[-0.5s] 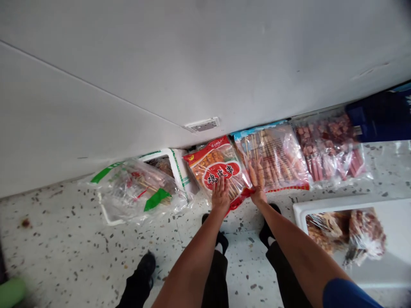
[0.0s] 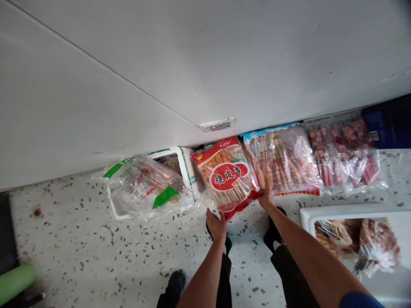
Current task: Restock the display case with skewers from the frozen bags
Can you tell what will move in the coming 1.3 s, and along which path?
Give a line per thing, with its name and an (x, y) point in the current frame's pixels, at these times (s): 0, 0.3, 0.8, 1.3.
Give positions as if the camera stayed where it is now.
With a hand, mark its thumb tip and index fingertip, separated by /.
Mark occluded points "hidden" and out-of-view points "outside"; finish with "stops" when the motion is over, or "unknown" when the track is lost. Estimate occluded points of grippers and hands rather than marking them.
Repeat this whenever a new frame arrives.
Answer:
red and clear bag of frozen skewers: (227, 176) (226, 175) (275, 224) hidden
left hand: (223, 212)/(212, 206) (222, 210)/(224, 216) (206, 260)/(203, 247) unknown
right hand: (258, 196)/(259, 192) (260, 199)/(258, 198) (363, 230)/(370, 240) unknown

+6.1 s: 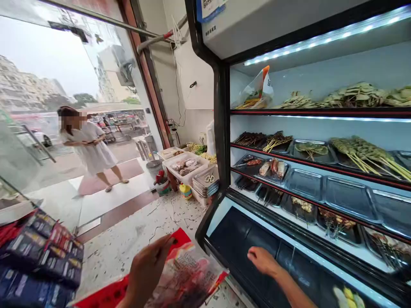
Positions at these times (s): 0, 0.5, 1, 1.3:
red and clear bag of frozen skewers: (177, 278) (182, 180) (184, 148) (187, 146)
scissors with pale green handles: (209, 178) (209, 178) (207, 173) (206, 170)
right hand: (251, 256)/(249, 259) (207, 179)/(208, 181) unknown

